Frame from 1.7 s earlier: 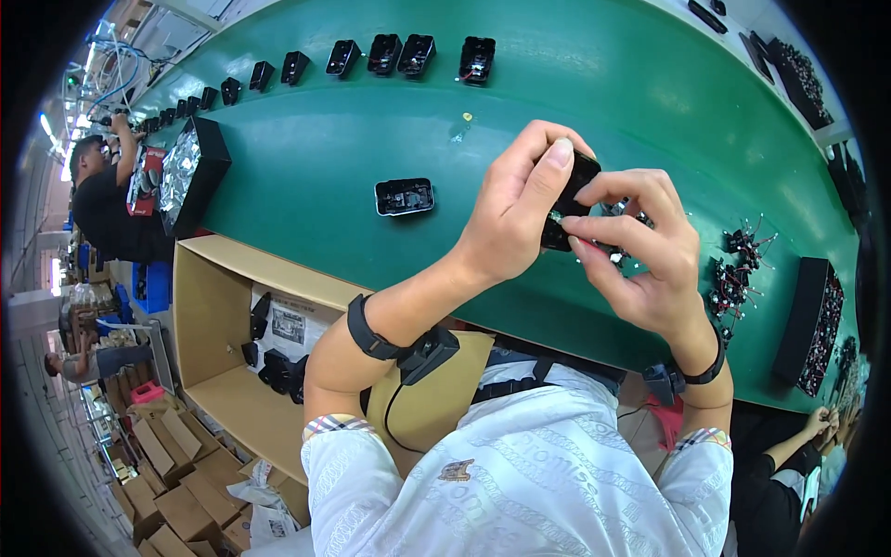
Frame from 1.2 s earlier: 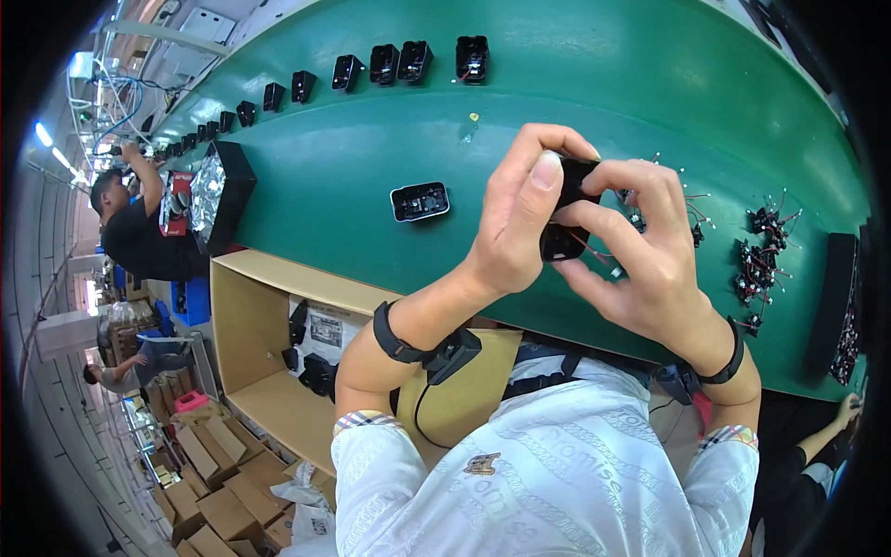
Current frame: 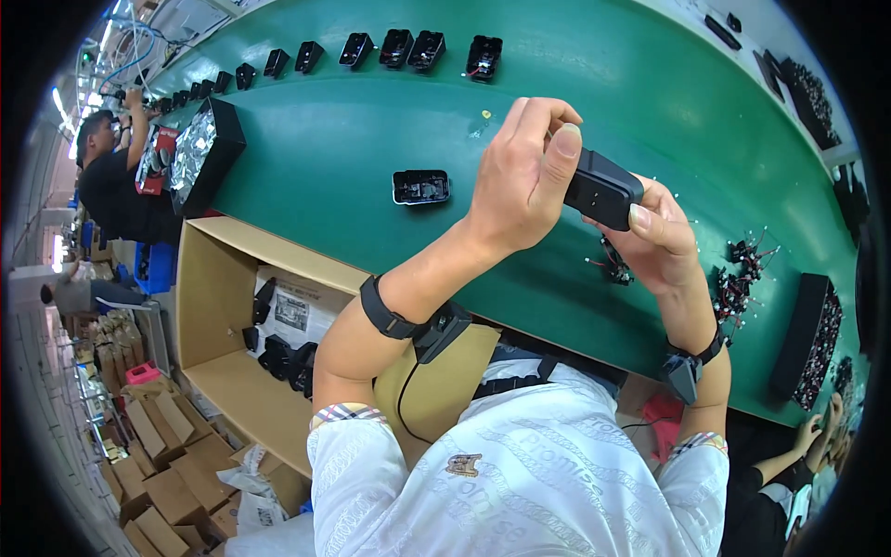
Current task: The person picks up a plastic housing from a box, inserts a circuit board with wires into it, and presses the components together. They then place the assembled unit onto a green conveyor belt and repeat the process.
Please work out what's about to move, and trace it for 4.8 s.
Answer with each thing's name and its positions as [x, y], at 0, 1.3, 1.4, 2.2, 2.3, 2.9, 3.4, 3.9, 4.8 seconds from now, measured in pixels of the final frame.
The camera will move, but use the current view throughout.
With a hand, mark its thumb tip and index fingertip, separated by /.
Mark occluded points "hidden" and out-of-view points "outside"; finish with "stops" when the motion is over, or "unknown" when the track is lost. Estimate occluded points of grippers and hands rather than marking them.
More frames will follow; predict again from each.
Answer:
black plastic housing: [600, 189] hidden hidden [521, 62] stops
black plastic housing: [420, 187] [420, 187] [420, 187] [420, 187] [430, 190] [608, 203] [645, 228] [634, 218] [648, 199]
small circuit board with red wires: hidden [670, 260] [670, 260] [681, 262] [682, 256] [712, 269] [701, 232] [664, 202] [637, 226]
left hand: [583, 138]/[570, 122] [560, 123]/[560, 134] [564, 127]/[563, 138] [422, 217]/[430, 172] [417, 219]/[422, 178] [573, 220]/[572, 197] [647, 252]/[617, 224] [635, 262]/[609, 224] [611, 232]/[647, 148]
right hand: [634, 214]/[588, 189] outside/[472, 541] [518, 549]/[490, 536] [677, 266]/[683, 253] [677, 263]/[685, 251] [705, 265]/[703, 252] [708, 241]/[700, 215] [682, 219]/[678, 201] [654, 229]/[667, 221]

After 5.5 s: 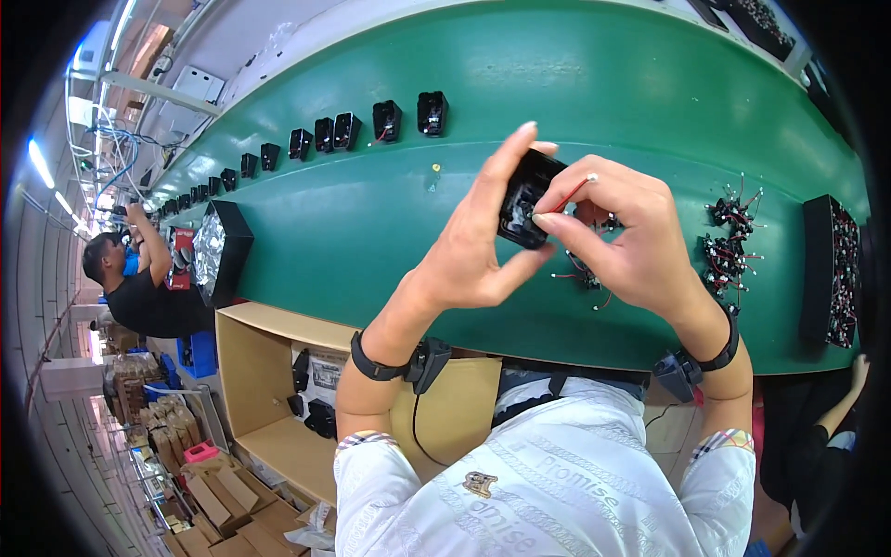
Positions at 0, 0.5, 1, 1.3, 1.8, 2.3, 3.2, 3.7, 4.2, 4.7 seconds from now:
black plastic housing: [532, 199] [526, 184] [544, 199] [523, 198] [530, 177] [535, 174] [539, 187] [498, 196] [514, 219] [480, 198]
small circuit board with red wires: [529, 217] [529, 203] [551, 212] hidden hidden hidden hidden hidden hidden hidden
left hand: [553, 254]/[535, 128] [547, 230]/[515, 121] [560, 245]/[546, 135] [549, 242]/[528, 133] [554, 227]/[518, 129] [566, 231]/[520, 124] [560, 234]/[530, 135] [528, 239]/[494, 136] [546, 250]/[524, 165] [503, 227]/[473, 136]
right hand: [559, 218]/[561, 209] [545, 203]/[547, 193] [566, 215]/[567, 203] [544, 203]/[540, 191] [548, 215]/[537, 178] [556, 204]/[550, 160] [563, 222]/[557, 189] [515, 240]/[514, 197] [551, 225]/[544, 228] [496, 229]/[495, 209]

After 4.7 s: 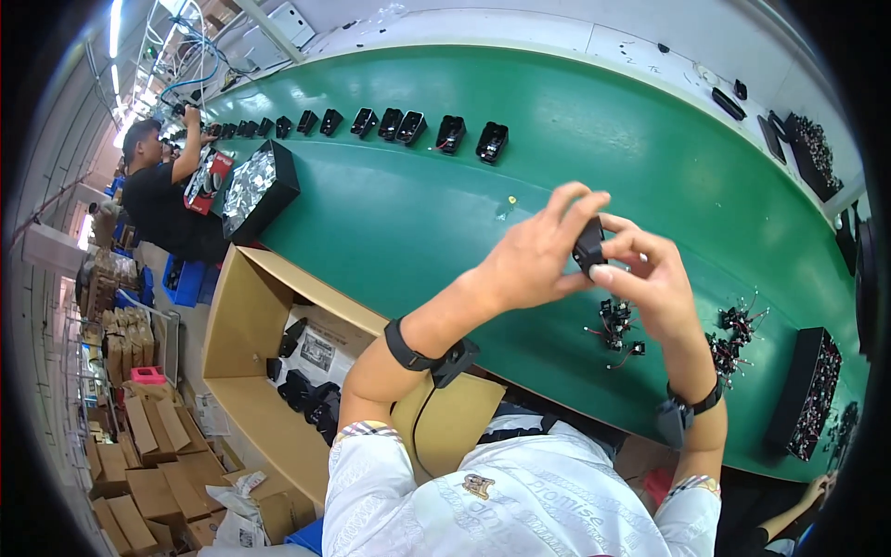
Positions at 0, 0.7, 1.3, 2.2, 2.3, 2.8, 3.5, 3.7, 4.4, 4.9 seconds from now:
black plastic housing: [589, 246] [549, 156] [555, 162] stops
black plastic housing: hidden hidden hidden [535, 274] [559, 275] [630, 304] [637, 308] [637, 313] [633, 330] [626, 331]
small circuit board with red wires: [636, 348] [636, 348] [636, 348] [670, 341] [672, 340] [670, 332] [643, 327] [641, 330] [640, 343] [639, 345]
left hand: [586, 276]/[602, 196] [394, 379]/[381, 342] [410, 385]/[412, 374] [551, 316]/[559, 245] [574, 322]/[585, 249] [628, 343]/[648, 268] [638, 348]/[656, 271] [641, 348]/[662, 274] [631, 363]/[672, 291] [632, 362]/[667, 286]
right hand: [598, 277]/[599, 261] [554, 172]/[552, 158] [677, 303]/[681, 287] [670, 352]/[678, 342] [671, 353]/[680, 343] [674, 338]/[681, 329] [653, 333]/[655, 324] [655, 336]/[659, 327] [652, 350]/[655, 340] [643, 364]/[643, 335]

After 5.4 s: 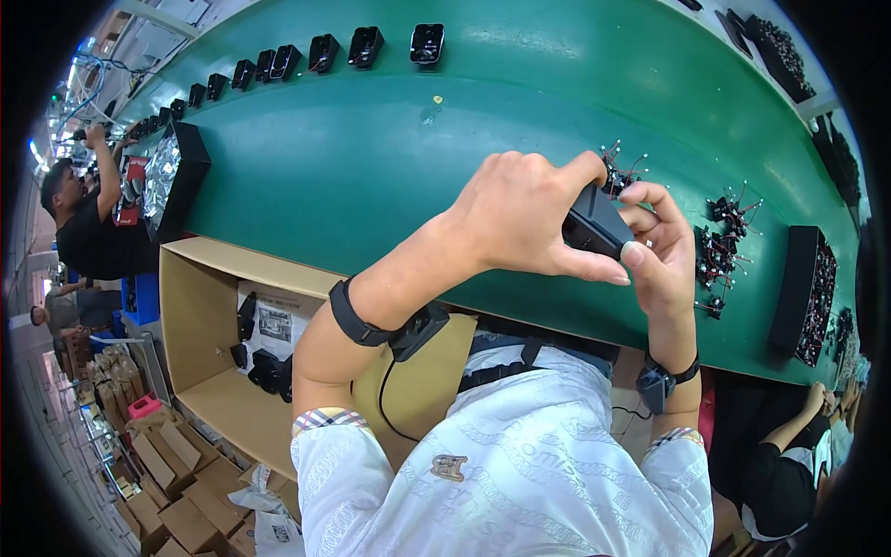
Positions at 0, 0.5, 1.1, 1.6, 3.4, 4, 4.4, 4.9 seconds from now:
black plastic housing: [597, 224] [597, 229] [602, 229] [602, 218] [478, 38] stops
black plastic housing: hidden hidden hidden hidden hidden hidden [158, 243] [502, 139]
bunch of wired circuit boards: [615, 177] [615, 177] [615, 177] [615, 177] [615, 177] [588, 211] [609, 180] [609, 154]
left hand: [609, 280]/[583, 184] [597, 264]/[583, 194] [593, 256]/[569, 192] [603, 249]/[595, 164] [252, 275]/[244, 267] [231, 268]/[221, 269] [142, 241]/[148, 219] [542, 149]/[523, 127]
right hand: [621, 252]/[617, 201] [634, 233]/[606, 187] [630, 232]/[606, 195] [634, 220]/[607, 191] [675, 209]/[677, 181] [565, 231]/[569, 188] [593, 146]/[577, 147] [595, 136]/[581, 118]

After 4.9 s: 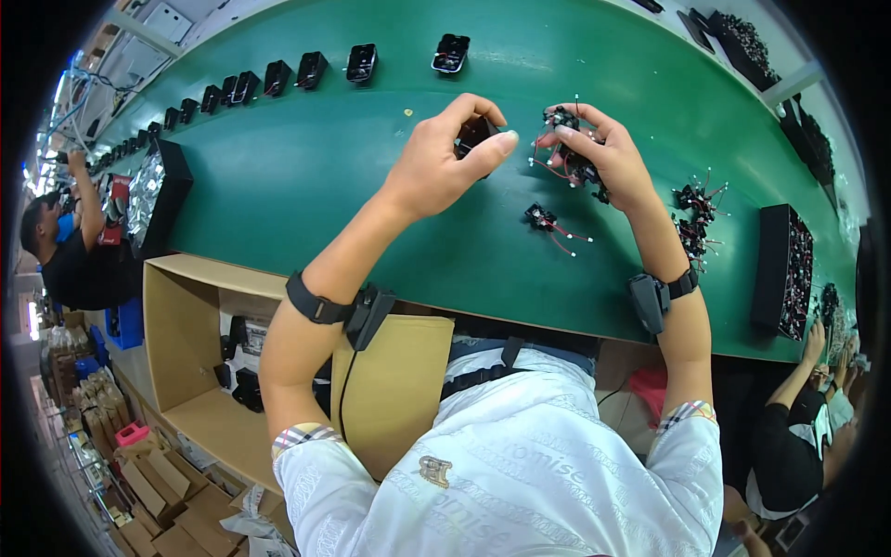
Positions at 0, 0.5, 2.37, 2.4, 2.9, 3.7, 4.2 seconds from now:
black plastic housing: [476, 141] [497, 180] [503, 182] [503, 182] [511, 177] [519, 164] [507, 159]
bunch of wired circuit boards: [575, 150] [603, 160] [633, 203] stops
small circuit board with red wires: [540, 219] [540, 219] [544, 196] [544, 197] [549, 196] [558, 194] [552, 207]
left hand: [512, 146]/[495, 131] [528, 202]/[508, 161] [497, 213]/[522, 156] [497, 213]/[522, 156] [506, 210]/[534, 178] [534, 203]/[543, 182] [521, 197]/[529, 184]
right hand: [562, 137]/[549, 122] [601, 164]/[580, 124] [543, 214]/[544, 197] [544, 211]/[547, 195] [567, 173]/[552, 158] [583, 175]/[528, 156] [565, 179]/[523, 175]

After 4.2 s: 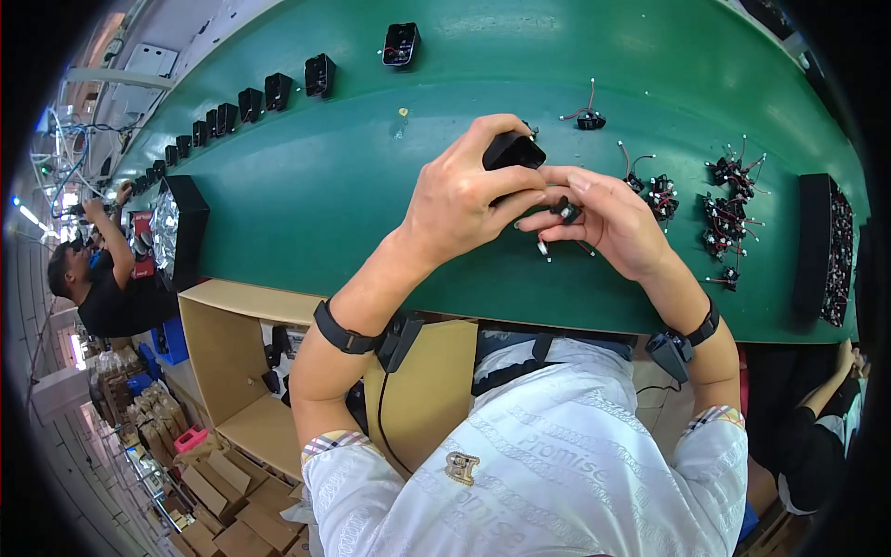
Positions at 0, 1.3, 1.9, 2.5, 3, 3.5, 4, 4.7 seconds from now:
black plastic housing: [512, 155] [530, 186] [536, 196] [536, 192] [545, 211] [489, 206] [497, 196] [509, 208]
small circuit board with red wires: [567, 210] [578, 172] [551, 217] [551, 218] [548, 225] hidden hidden hidden
left hand: [535, 195]/[541, 182] [533, 224]/[540, 137] [555, 240]/[548, 140] [552, 227]/[553, 127] [553, 246]/[566, 150] [512, 252]/[495, 150] [497, 231]/[496, 144] [520, 243]/[530, 154]
right hand: [581, 172]/[535, 167] [588, 184]/[587, 167] [572, 221]/[574, 217] [574, 225]/[578, 222] [563, 231]/[566, 222] [497, 254]/[508, 214] [496, 239]/[505, 202] [518, 245]/[521, 206]

